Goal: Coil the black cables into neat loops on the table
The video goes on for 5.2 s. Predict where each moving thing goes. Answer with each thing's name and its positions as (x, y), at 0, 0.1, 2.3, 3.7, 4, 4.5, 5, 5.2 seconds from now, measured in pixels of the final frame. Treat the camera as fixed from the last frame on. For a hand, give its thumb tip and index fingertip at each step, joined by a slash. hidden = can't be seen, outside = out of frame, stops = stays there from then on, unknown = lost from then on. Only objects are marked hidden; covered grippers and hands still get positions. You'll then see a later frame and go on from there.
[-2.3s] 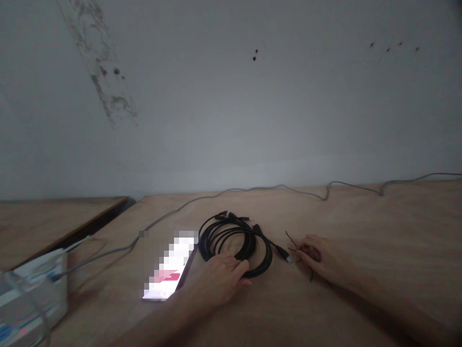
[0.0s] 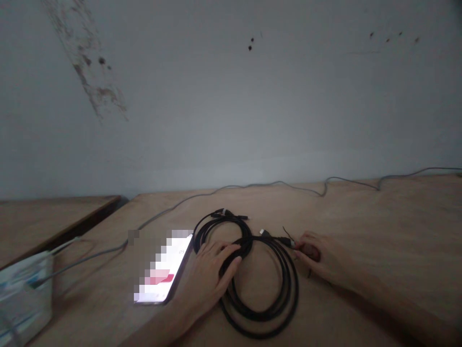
thick black HDMI cable: (258, 285) (265, 293) (288, 309) (278, 313) (279, 311) (280, 311) (278, 311) (275, 311)
left hand: (237, 259)/(241, 250) (239, 266)/(242, 255) (223, 260)/(235, 248) (254, 304)/(263, 260) (252, 300)/(257, 253) (251, 294)/(250, 264) (245, 275)/(239, 273) (245, 272)/(235, 276)
right hand: (294, 250)/(295, 255) (294, 250)/(294, 254) (296, 275)/(286, 264) (289, 279)/(284, 269) (283, 276)/(272, 244) (278, 267)/(271, 259) (276, 267)/(272, 262) (274, 269)/(275, 264)

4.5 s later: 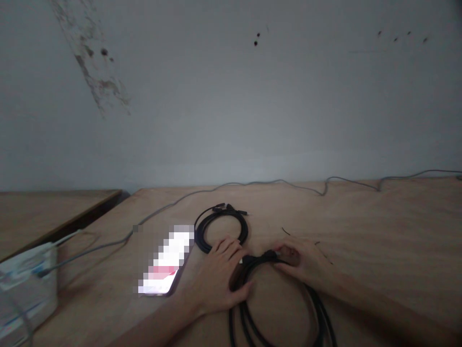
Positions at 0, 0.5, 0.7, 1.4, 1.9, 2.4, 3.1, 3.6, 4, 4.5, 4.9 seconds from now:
left hand: (251, 287)/(251, 259) (246, 270)/(240, 268) (246, 267)/(236, 270) outside/(262, 265) (244, 331)/(255, 259) (238, 342)/(255, 258) (238, 345)/(256, 258) (242, 336)/(254, 257) (246, 328)/(257, 260) (245, 328)/(256, 259) (243, 335)/(255, 259)
right hand: (279, 262)/(271, 254) (276, 263)/(272, 258) (274, 265)/(275, 260) (281, 266)/(278, 259) (279, 262)/(278, 253) (278, 260)/(279, 257) (289, 272)/(276, 258) (281, 257)/(277, 259) (281, 253)/(281, 261) (288, 265)/(278, 260) (284, 255)/(279, 253)

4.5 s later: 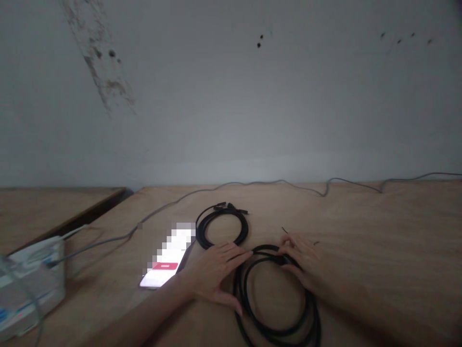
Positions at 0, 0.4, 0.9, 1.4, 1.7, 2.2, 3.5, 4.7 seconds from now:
thin black twist tie: (287, 232) (287, 232) (287, 232) (287, 232) (290, 236) (295, 239) (307, 229) (288, 254)
left hand: (244, 323)/(255, 257) (241, 329)/(254, 257) (243, 324)/(251, 257) (240, 328)/(254, 271) (239, 332)/(254, 269) (236, 333)/(252, 269) (237, 333)/(252, 268) (235, 327)/(248, 267)
right hand: (286, 264)/(277, 259) (283, 253)/(278, 251) (284, 262)/(277, 254) (286, 258)/(278, 252) (293, 240)/(285, 242) (305, 252)/(302, 250) (310, 232)/(310, 239) (297, 245)/(297, 248)

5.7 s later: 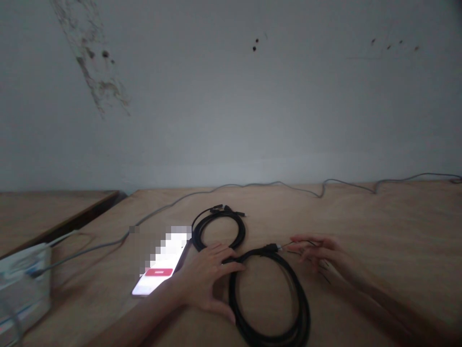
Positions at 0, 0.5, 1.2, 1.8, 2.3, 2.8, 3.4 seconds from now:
thin black twist tie: (289, 244) (286, 240) (298, 238) (309, 249) (290, 263) (288, 263) (287, 267)
left hand: (234, 335)/(246, 270) (234, 334)/(246, 271) (233, 334)/(245, 270) (237, 336)/(243, 274) (238, 334)/(246, 272) (238, 332)/(248, 257) (239, 334)/(250, 259)
right hand: (300, 246)/(290, 242) (301, 242)/(288, 240) (315, 225)/(304, 228) (318, 224)/(311, 231) (300, 238)/(292, 240) (296, 246)/(286, 242) (300, 264)/(285, 265)

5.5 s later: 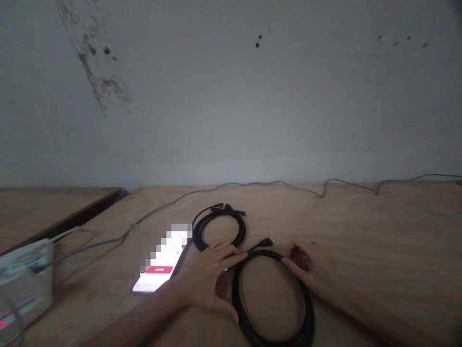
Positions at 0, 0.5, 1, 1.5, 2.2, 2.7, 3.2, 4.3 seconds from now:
left hand: (239, 332)/(251, 257) (239, 331)/(252, 257) (239, 332)/(251, 258) (239, 332)/(252, 259) (240, 329)/(251, 258) (241, 324)/(251, 258) stops

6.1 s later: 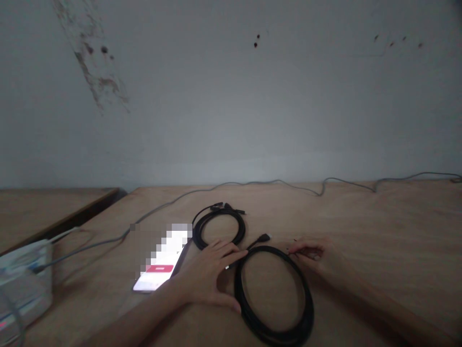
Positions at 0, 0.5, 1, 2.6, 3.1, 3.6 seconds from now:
right hand: (292, 253)/(288, 246) (292, 255)/(291, 260) (291, 258)/(292, 260) unknown

